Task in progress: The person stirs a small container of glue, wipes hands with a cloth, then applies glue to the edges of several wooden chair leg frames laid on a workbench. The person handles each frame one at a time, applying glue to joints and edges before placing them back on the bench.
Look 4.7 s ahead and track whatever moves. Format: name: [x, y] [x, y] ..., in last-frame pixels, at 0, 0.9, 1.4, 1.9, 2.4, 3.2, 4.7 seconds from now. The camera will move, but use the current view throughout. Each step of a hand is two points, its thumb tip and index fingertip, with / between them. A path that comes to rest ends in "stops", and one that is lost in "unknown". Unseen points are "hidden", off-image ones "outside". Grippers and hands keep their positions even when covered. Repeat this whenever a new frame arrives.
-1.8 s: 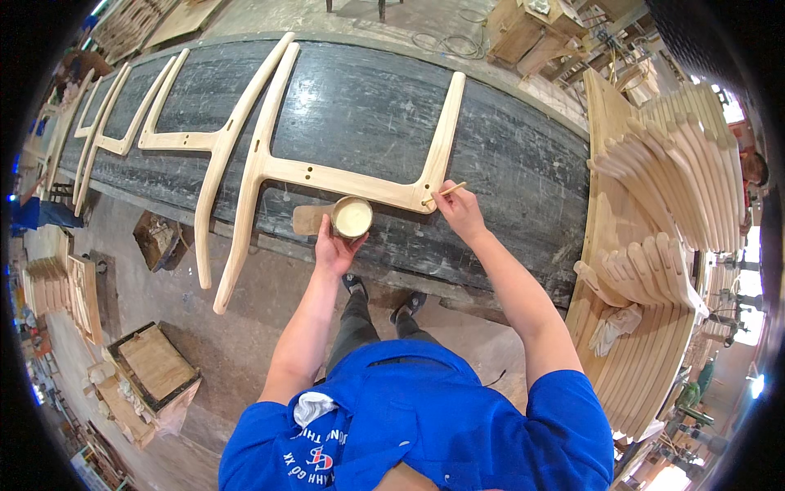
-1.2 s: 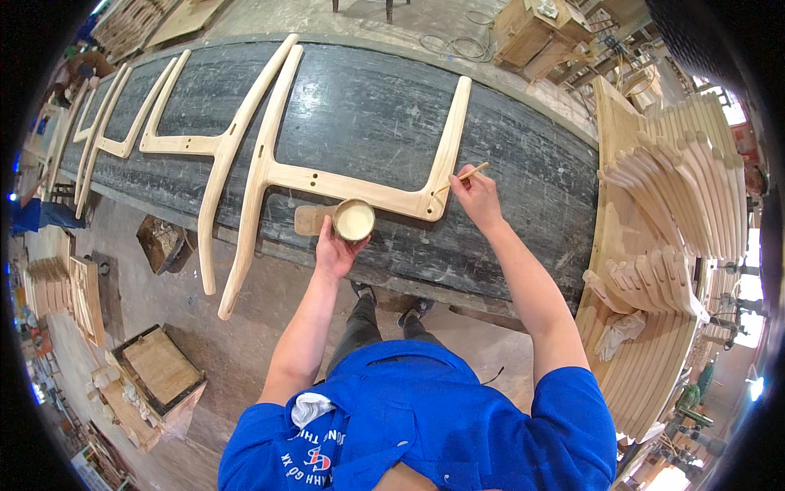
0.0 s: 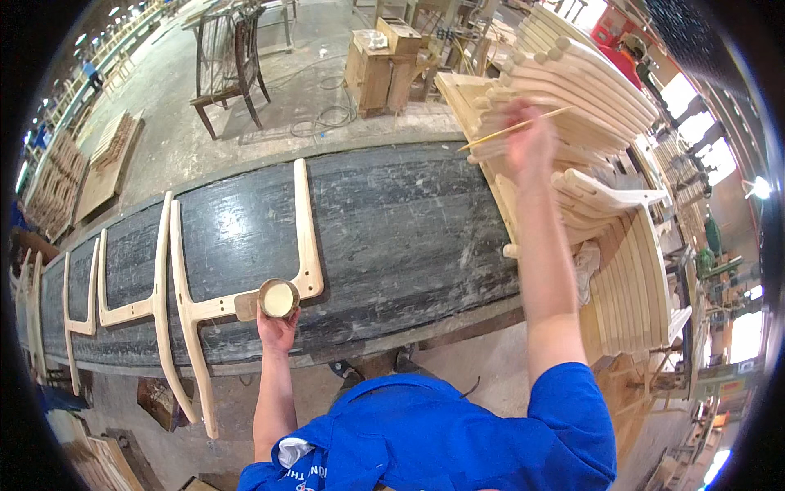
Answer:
small glue cup with flat handle: [277, 300] [309, 359] [309, 375] [319, 381] [361, 340] [372, 305] [330, 335]
thin wooden glue stick: [515, 128] [613, 218] [650, 266] [603, 276] [563, 283] [401, 278] [377, 258]
h-shaped wooden chair side frame: hidden [592, 51] [620, 96] [483, 214] [443, 255] stops
left hand: [264, 297]/[279, 285] [293, 352]/[303, 331] [290, 383]/[305, 364] [304, 388]/[315, 370] [344, 345]/[355, 329] [345, 311]/[360, 299] [313, 342]/[323, 326]
right hand: [536, 108]/[531, 104] [648, 86]/[640, 81] [675, 242]/[661, 232] [601, 359]/[583, 314] [561, 297]/[555, 291] [394, 281]/[398, 282] [373, 260]/[379, 258]

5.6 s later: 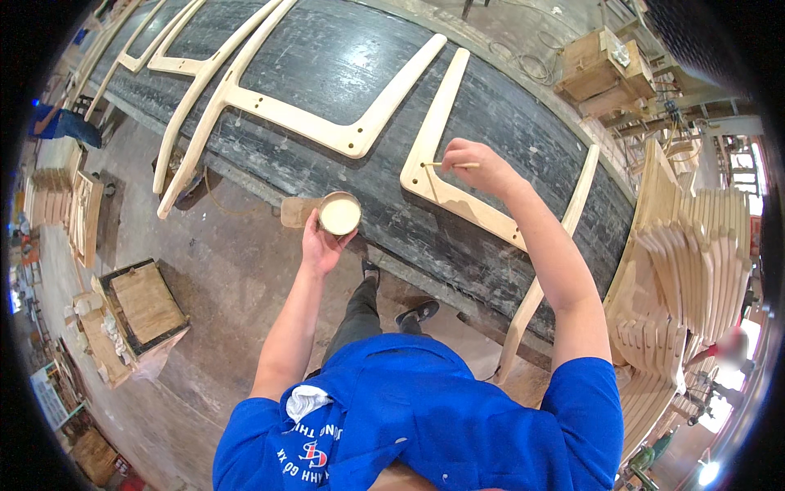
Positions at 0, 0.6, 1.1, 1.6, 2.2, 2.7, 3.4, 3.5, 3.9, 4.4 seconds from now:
small glue cup with flat handle: [337, 214] [453, 210] [458, 217] [462, 224] [434, 230] [438, 238] [491, 238] [506, 245] [535, 253] [551, 242]
thin wooden glue stick: [450, 164] [516, 214] [546, 255] [560, 241] [545, 231] [538, 235] [567, 253] [574, 258] [587, 279] [596, 266]
left hand: [317, 209]/[337, 199] [427, 198]/[445, 195] unknown
right hand: [450, 168]/[448, 166] [513, 210]/[511, 215] [554, 250]/[549, 251] [557, 235]/[556, 241] [539, 229]/[545, 233] [536, 236]/[534, 234] [572, 250]/[567, 251] [573, 257]/[570, 258] [594, 278]/[592, 278] [605, 264]/[599, 270]

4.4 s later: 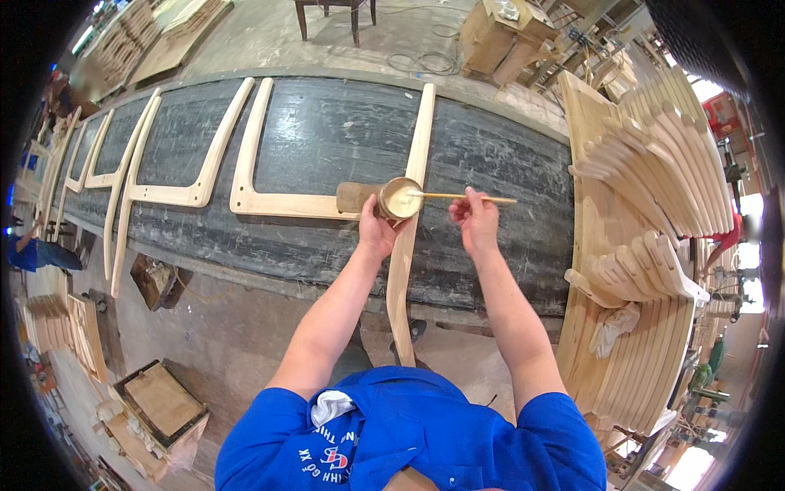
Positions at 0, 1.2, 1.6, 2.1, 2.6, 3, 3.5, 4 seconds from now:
small glue cup with flat handle: [399, 199] [331, 240] [328, 242] [366, 238] [438, 274] [437, 282] [360, 300] [333, 341]
thin wooden glue stick: [461, 196] [422, 182] [419, 185] [488, 203] hidden hidden hidden [551, 234]
h-shaped wooden chair side frame: hidden hidden hidden hidden [701, 335] [687, 325] [647, 319] [524, 244]
left hand: [372, 196]/[394, 191] [307, 238]/[329, 227] [304, 240]/[326, 230] [341, 234]/[363, 225] [426, 269]/[435, 262] [424, 278]/[436, 263] [339, 304]/[353, 287] [318, 343]/[329, 326]
right hand: [471, 189]/[469, 199] [416, 182]/[424, 184] [426, 187]/[426, 185] [500, 196]/[494, 202] [700, 327]/[706, 330] [678, 351]/[684, 356] [649, 352]/[670, 345] [522, 257]/[534, 237]

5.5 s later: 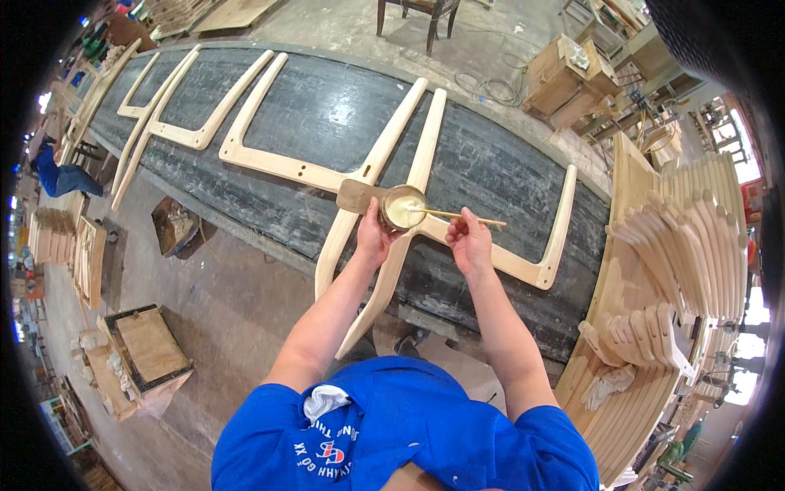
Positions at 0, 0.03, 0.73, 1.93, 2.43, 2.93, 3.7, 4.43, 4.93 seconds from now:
small glue cup with flat handle: [402, 207] [402, 206] [349, 239] [391, 231] [428, 239] [414, 244] [391, 261] [412, 258] [489, 267]
thin wooden glue stick: [456, 216] [455, 216] [433, 181] [453, 207] [493, 246] [506, 233] [482, 225] [502, 241] [550, 278]
left hand: [373, 197]/[394, 196] [374, 196]/[395, 196] [322, 235]/[343, 228] [362, 229]/[381, 222] [402, 235]/[419, 230] [390, 242]/[409, 236] [367, 260]/[386, 252] [388, 257]/[404, 249] [470, 261]/[480, 256]
right hand: [466, 209]/[463, 217] [465, 208]/[461, 217] [425, 181]/[431, 183] [442, 210]/[446, 209] [500, 242]/[497, 241] [502, 227]/[502, 234] [474, 226]/[482, 228] [497, 244]/[496, 241] [553, 273]/[549, 275]

